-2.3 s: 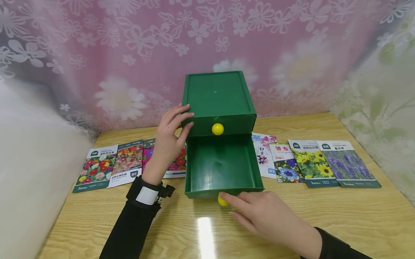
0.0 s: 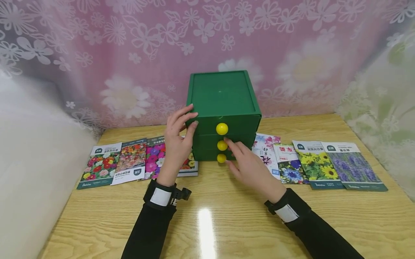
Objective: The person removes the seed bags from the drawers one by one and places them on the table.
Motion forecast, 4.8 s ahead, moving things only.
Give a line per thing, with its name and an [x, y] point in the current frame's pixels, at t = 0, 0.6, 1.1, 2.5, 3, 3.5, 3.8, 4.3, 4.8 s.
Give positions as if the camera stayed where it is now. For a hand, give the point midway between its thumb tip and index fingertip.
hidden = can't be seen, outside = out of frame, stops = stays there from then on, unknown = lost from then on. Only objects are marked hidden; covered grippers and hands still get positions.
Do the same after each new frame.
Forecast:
green drawer with yellow knob: [220, 156] [221, 156] [222, 159] [225, 174] [226, 179] stops
left hand: [200, 119] [199, 119] [200, 118] [199, 118] [199, 118] [197, 129] [209, 154] [212, 171] [213, 169]
right hand: [228, 152] [224, 163] [224, 170] [227, 199] [228, 211] [237, 188] [239, 175] [240, 182] [240, 178]

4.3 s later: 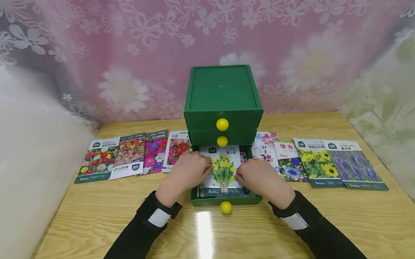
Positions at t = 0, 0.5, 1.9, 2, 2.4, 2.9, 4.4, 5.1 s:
yellow dandelion seed packet: [223, 170] [224, 170] [193, 184] [190, 185] [172, 196] [167, 204] [170, 211] [170, 211]
multicolored rose-like flower seed packet: hidden hidden [222, 164] [222, 164] [222, 164] [222, 164] [211, 176] [209, 176]
left hand: [212, 168] [212, 166] [181, 178] [177, 180] [160, 190] [156, 196] [192, 178] [205, 176]
right hand: [240, 179] [239, 176] [212, 193] [208, 197] [193, 209] [189, 217] [228, 175] [230, 167]

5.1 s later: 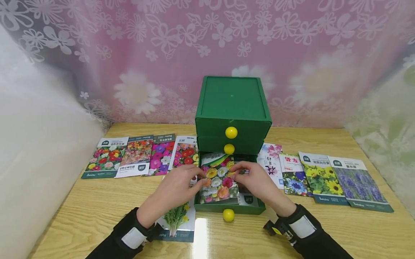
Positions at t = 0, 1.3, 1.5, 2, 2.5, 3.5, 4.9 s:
multicolored rose-like flower seed packet: [219, 178] [210, 191] [203, 192] [178, 202] [155, 205] [147, 207] [145, 202]
red and pink flower seed packet: hidden [234, 176] [234, 176] [234, 176] [234, 176] [234, 176] [227, 180]
left hand: [210, 180] [192, 181] [184, 182] [162, 190] [146, 192] [145, 186] [214, 185]
right hand: [235, 174] [229, 191] [222, 193] [195, 204] [167, 212] [157, 224] [232, 177]

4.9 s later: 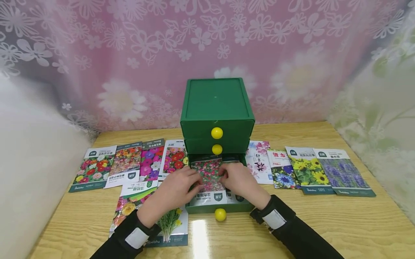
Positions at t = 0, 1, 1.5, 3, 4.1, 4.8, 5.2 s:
red and pink flower seed packet: [210, 181] [220, 179] [245, 191] [275, 218] [272, 223] stops
purple cosmos seed packet: [236, 191] [236, 191] [236, 191] [236, 191] [236, 191] [218, 179] [217, 180]
left hand: [205, 187] [209, 184] [230, 201] [259, 241] [233, 192] [218, 191] [210, 187]
right hand: [223, 177] [237, 174] [261, 187] [288, 212] [243, 181] [231, 188] [229, 187]

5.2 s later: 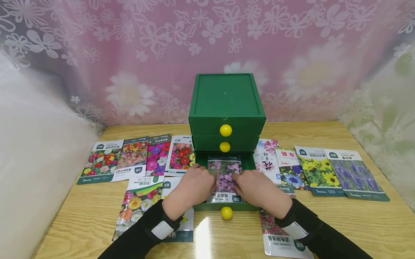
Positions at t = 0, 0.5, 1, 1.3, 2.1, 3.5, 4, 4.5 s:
purple cosmos seed packet: [225, 178] [224, 178] [238, 182] [254, 194] [302, 217] [318, 223] stops
left hand: [216, 185] [218, 176] [231, 180] [245, 192] [291, 227] [304, 238] [268, 182] [217, 126]
right hand: [236, 186] [237, 178] [251, 180] [267, 187] [314, 209] [331, 222] [272, 217] [236, 226]

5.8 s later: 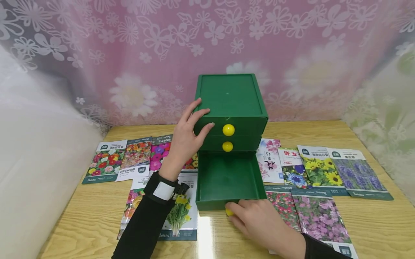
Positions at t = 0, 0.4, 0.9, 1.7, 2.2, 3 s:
green drawer with yellow knob: [230, 181] [229, 178] [227, 173] [227, 166] [227, 162] [225, 157]
right hand: [230, 214] [228, 208] [226, 198] [227, 182] [227, 172] [226, 161]

